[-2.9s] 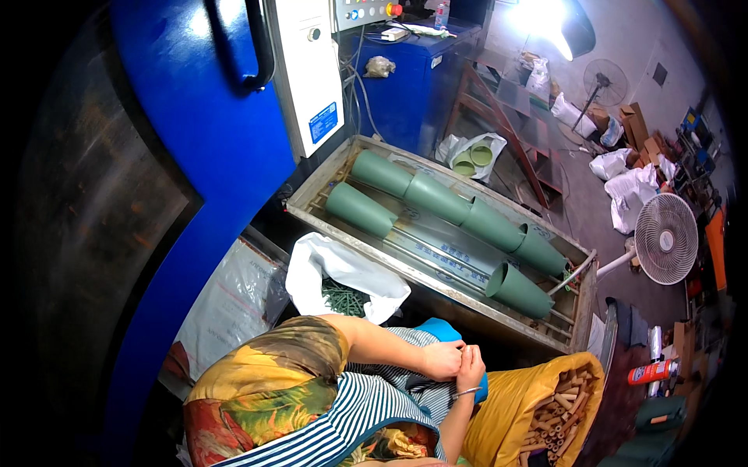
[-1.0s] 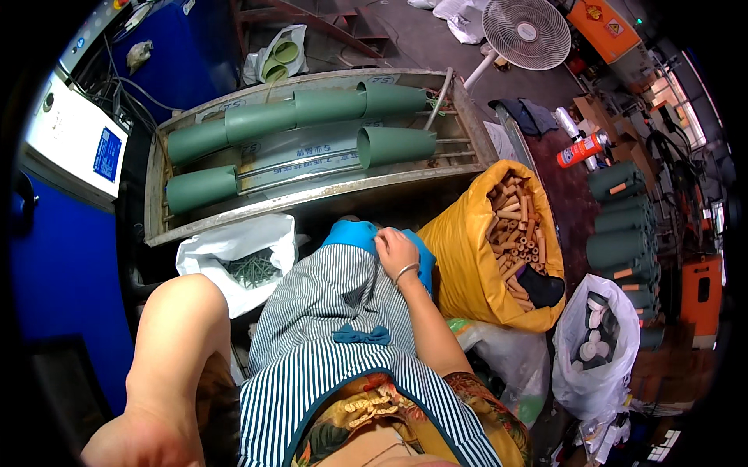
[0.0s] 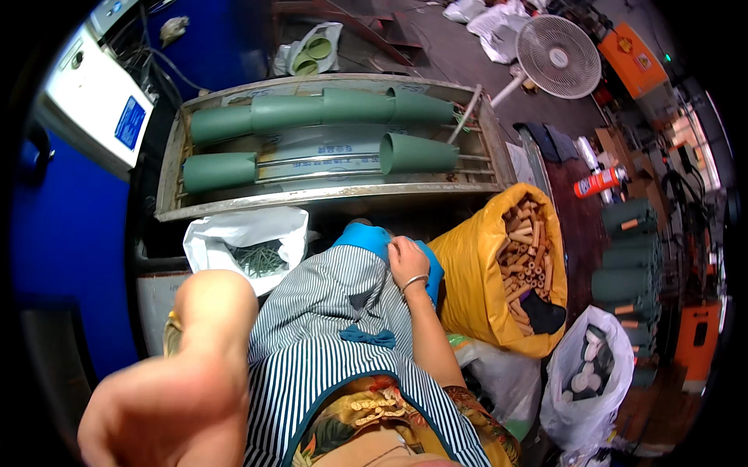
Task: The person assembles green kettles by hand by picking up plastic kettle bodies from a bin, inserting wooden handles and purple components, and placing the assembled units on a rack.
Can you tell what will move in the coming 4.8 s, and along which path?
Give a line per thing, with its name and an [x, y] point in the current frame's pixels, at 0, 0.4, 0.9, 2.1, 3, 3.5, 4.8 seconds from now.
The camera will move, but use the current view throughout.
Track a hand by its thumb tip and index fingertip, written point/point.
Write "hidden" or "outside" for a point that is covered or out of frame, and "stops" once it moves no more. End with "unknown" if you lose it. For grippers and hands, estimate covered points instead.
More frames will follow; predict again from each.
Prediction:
right hand: [393, 246]/[396, 245] [394, 246]/[398, 244] [395, 243]/[398, 242] [391, 233]/[390, 222] [286, 242]/[290, 212] [282, 241]/[287, 212] [313, 253]/[310, 250]

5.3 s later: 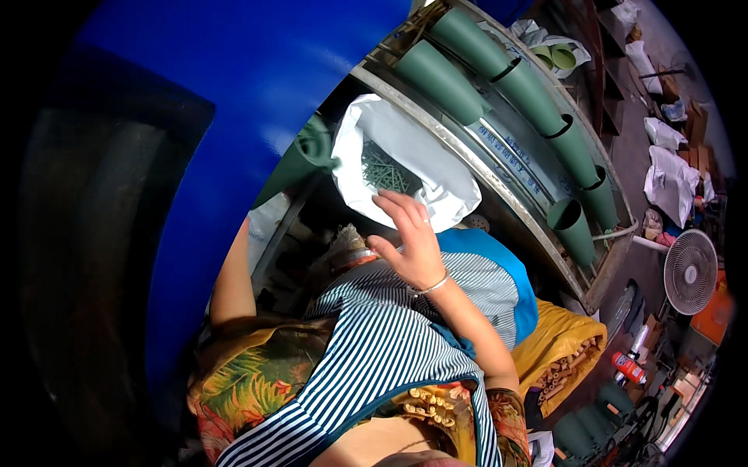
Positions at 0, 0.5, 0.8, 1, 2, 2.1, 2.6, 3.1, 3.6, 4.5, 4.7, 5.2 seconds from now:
green kettle body: [442, 83] [442, 83] [442, 83] [442, 83] [442, 83] [442, 83] [459, 52] [502, 126] [500, 133] [519, 134] [543, 155] [520, 144]
green kettle body: [298, 161] [430, 194] [416, 177] [412, 167] [572, 207] [575, 218] stops
purple and black cloth: [533, 409] [533, 409] [533, 409] [533, 409] [533, 409] [533, 409] [533, 409] [533, 409] [533, 409] [558, 390] [567, 292] [551, 164]
left hand: [217, 164]/[229, 160] [394, 134]/[401, 149] [396, 128]/[404, 141] [388, 119]/[395, 130] [517, 150]/[514, 150] [503, 147]/[503, 142] [476, 23]/[477, 22] [519, 93]/[525, 80] [522, 87]/[526, 84] [516, 113]/[518, 97] [516, 153]/[526, 141] [493, 171]/[511, 158]
right hand: [376, 241]/[381, 201] [412, 238]/[432, 200] [409, 240]/[432, 203] [447, 258]/[464, 240] [478, 282]/[483, 281] [478, 280]/[483, 279] [476, 275]/[480, 275] [477, 280]/[480, 280] [535, 340]/[546, 337] [564, 405]/[567, 392] [573, 303]/[575, 287] [546, 143]/[545, 150]

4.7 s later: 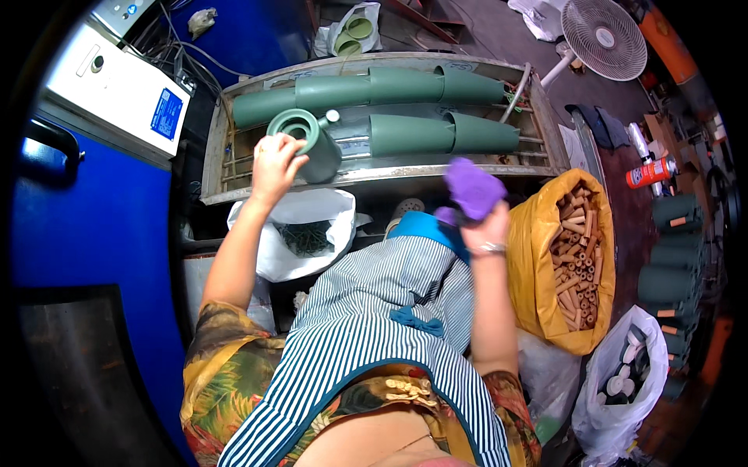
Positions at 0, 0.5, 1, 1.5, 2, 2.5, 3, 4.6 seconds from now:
green kettle body: [306, 144] [275, 158] [346, 143] [379, 177] [364, 125] [383, 151] [418, 199] [480, 283]
purple and black cloth: [472, 190] [320, 140] [321, 128] [357, 139] [345, 137] [428, 150] [510, 172] [574, 301]
left hand: [302, 160]/[298, 146] [295, 188]/[292, 170] [311, 160]/[295, 123] [334, 171]/[326, 151] [318, 179]/[312, 166] [314, 165]/[325, 168] [320, 184]/[338, 187] [444, 208]/[441, 239]
right hand: [494, 191]/[481, 177] [311, 131]/[320, 133] [334, 108]/[329, 117] [340, 173]/[344, 153] [343, 164]/[350, 135] [352, 182]/[363, 154] [487, 163]/[477, 136] [495, 288]/[501, 273]

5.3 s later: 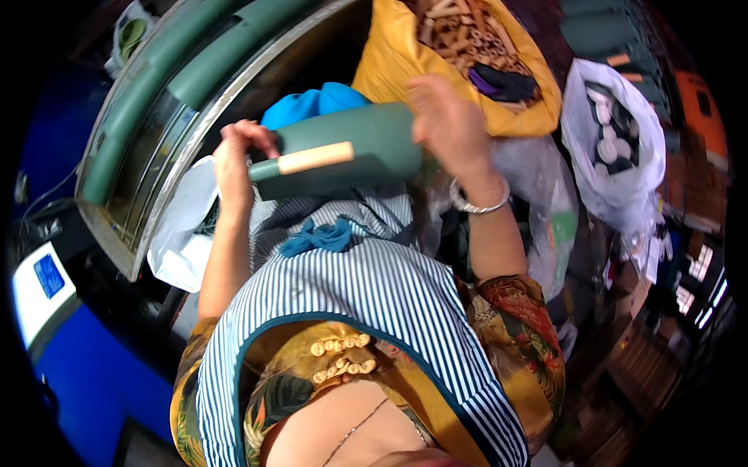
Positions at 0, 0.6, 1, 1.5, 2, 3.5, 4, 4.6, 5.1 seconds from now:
green kettle body: [342, 152] [362, 148] [288, 96] [245, 151] [253, 152] [281, 160] [271, 141] [319, 115] [355, 127]
wooden handle: [316, 158] [317, 153] [208, 97] [189, 159] [189, 161] [207, 136] [199, 121] [315, 162] [321, 171]
green base ring: hidden hidden [418, 149] [352, 106] [334, 101] [367, 121] [374, 102] [395, 119] hidden
left hand: [224, 130]/[265, 147] [301, 172]/[278, 135] [196, 130]/[188, 125] [179, 187]/[173, 185] [175, 196]/[163, 178] [188, 164]/[195, 157] [177, 151]/[176, 142] [275, 185]/[263, 155] [300, 141]/[324, 111]
right hand: [419, 100]/[418, 104] [453, 217]/[463, 214] [449, 136]/[442, 121] [351, 134]/[353, 103] [364, 129]/[341, 76] [396, 168]/[365, 86] [426, 120]/[381, 57] [410, 97]/[358, 132] [597, 141]/[608, 150]

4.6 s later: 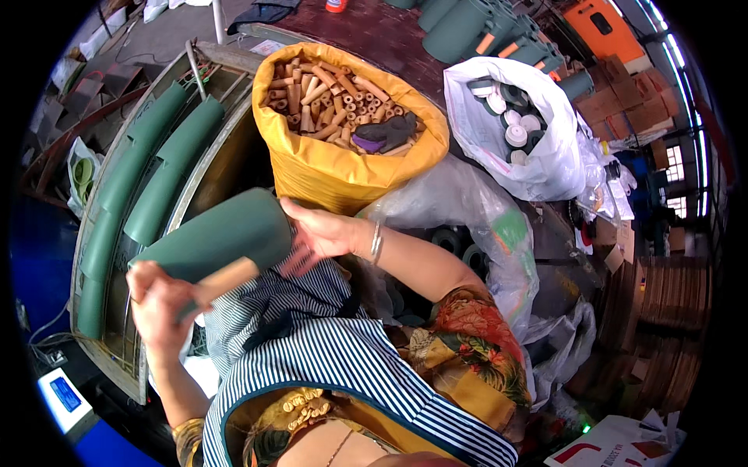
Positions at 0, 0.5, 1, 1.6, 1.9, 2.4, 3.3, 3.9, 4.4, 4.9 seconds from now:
green kettle body: [216, 243] [247, 240] [243, 245] [214, 247] [177, 264] [181, 276] [188, 266] [200, 251] [191, 202] [368, 21]
wooden handle: [227, 279] [233, 285] hidden hidden hidden hidden hidden hidden hidden [383, 46]
green kettle lid: hidden hidden hidden [236, 201] [185, 226] [192, 249] [211, 226] [195, 236] [191, 159] outside
left hand: [207, 304]/[187, 286] [213, 266]/[215, 240] [213, 265]/[173, 236] [220, 270]/[200, 261] [183, 276]/[163, 266] [204, 280]/[180, 274] [210, 271]/[185, 264] [211, 271]/[186, 265] [189, 260]/[212, 229] [227, 238]/[219, 233]
right hand: [283, 196]/[267, 237] [500, 128]/[516, 129] [479, 131]/[500, 124] [241, 247]/[258, 166] [234, 256]/[243, 204] [228, 234]/[165, 250] [236, 269]/[201, 191] [232, 294]/[189, 279] [206, 226]/[224, 216] [393, 19]/[397, 27]

